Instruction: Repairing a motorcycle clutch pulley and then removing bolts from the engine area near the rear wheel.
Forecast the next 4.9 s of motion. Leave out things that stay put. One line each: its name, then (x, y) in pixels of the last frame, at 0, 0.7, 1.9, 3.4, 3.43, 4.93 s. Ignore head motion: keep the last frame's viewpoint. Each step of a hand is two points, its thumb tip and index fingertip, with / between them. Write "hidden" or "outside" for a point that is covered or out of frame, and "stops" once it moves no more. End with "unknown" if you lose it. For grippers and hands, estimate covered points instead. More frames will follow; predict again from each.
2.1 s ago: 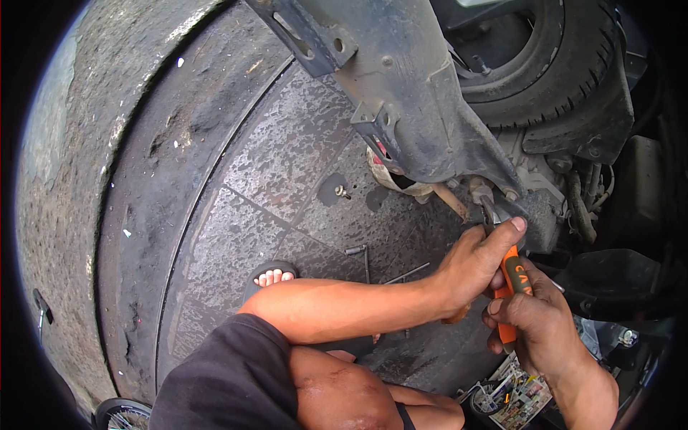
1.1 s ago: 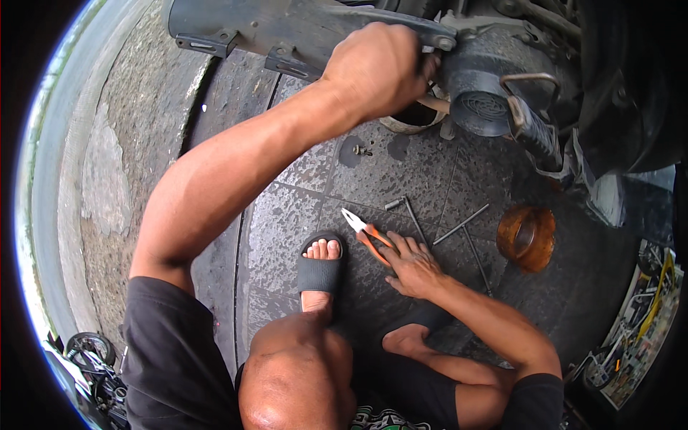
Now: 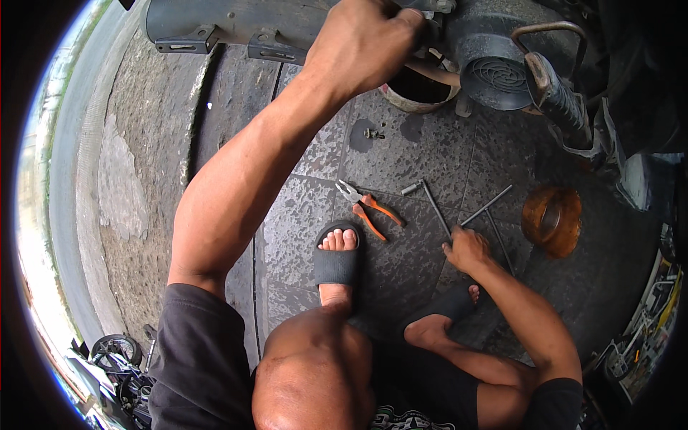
short metal drain bolt: (371, 133) (371, 133) (377, 142) (397, 162) (398, 162) (398, 149)
left hand: (407, 9)/(384, 27) (416, 38)/(392, 27) (372, 147)/(369, 136) (397, 163)/(396, 160) (395, 162)/(394, 160) (386, 163)/(387, 154)
right hand: (448, 245)/(458, 236) (451, 243)/(460, 235) (432, 187)/(435, 180) (430, 179)/(431, 172) (432, 179)/(433, 172) (434, 180)/(436, 177)

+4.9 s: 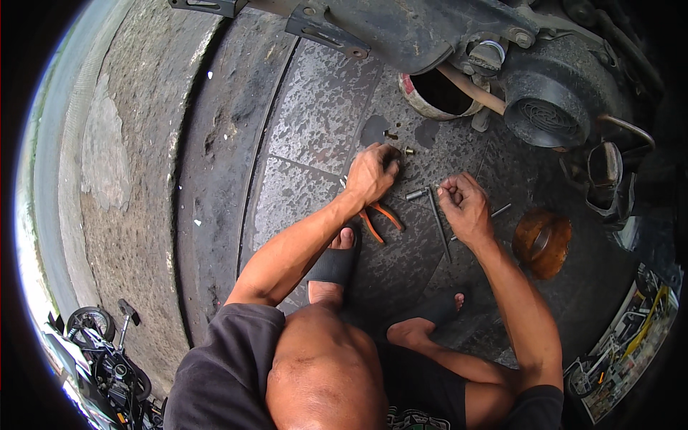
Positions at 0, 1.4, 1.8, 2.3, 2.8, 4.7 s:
L-shaped socket wrench: (437, 219) (437, 219) (437, 219) (451, 235) (441, 222) hidden
left hand: (396, 165)/(397, 156) (287, 141)/(277, 150) (387, 197)/(385, 185) (410, 201)/(420, 190) (380, 189)/(389, 170) unknown
right hand: (444, 192)/(446, 189) (460, 217)/(468, 198) (496, 267)/(493, 277) (534, 293)/(524, 281) (523, 222)/(526, 208) unknown

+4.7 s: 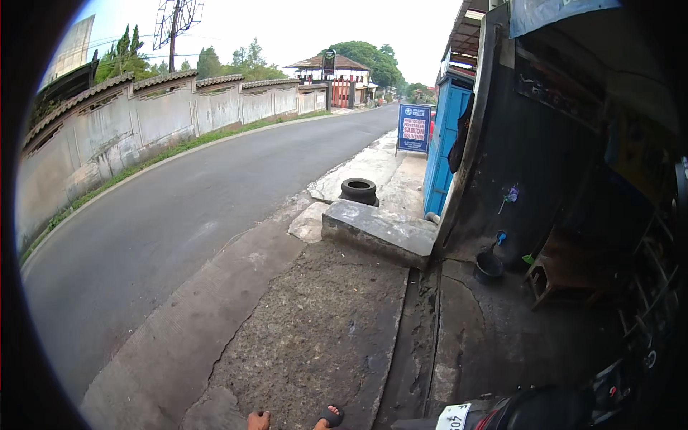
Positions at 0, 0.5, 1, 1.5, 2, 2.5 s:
L-shaped socket wrench: hidden hidden (391, 366) (474, 345) (463, 366) (454, 375)
orange plastic pan: outside outside outside outside (512, 415) (512, 401)
left hand: (266, 410)/(263, 413) (328, 307)/(321, 311) (487, 250)/(484, 250) (523, 334)/(520, 331) (521, 399)/(517, 393) (521, 385)/(519, 381)
right hand: (461, 423)/(466, 422) outside (389, 362)/(381, 365) (465, 336)/(458, 329) (460, 354)/(457, 348) (453, 361)/(451, 358)

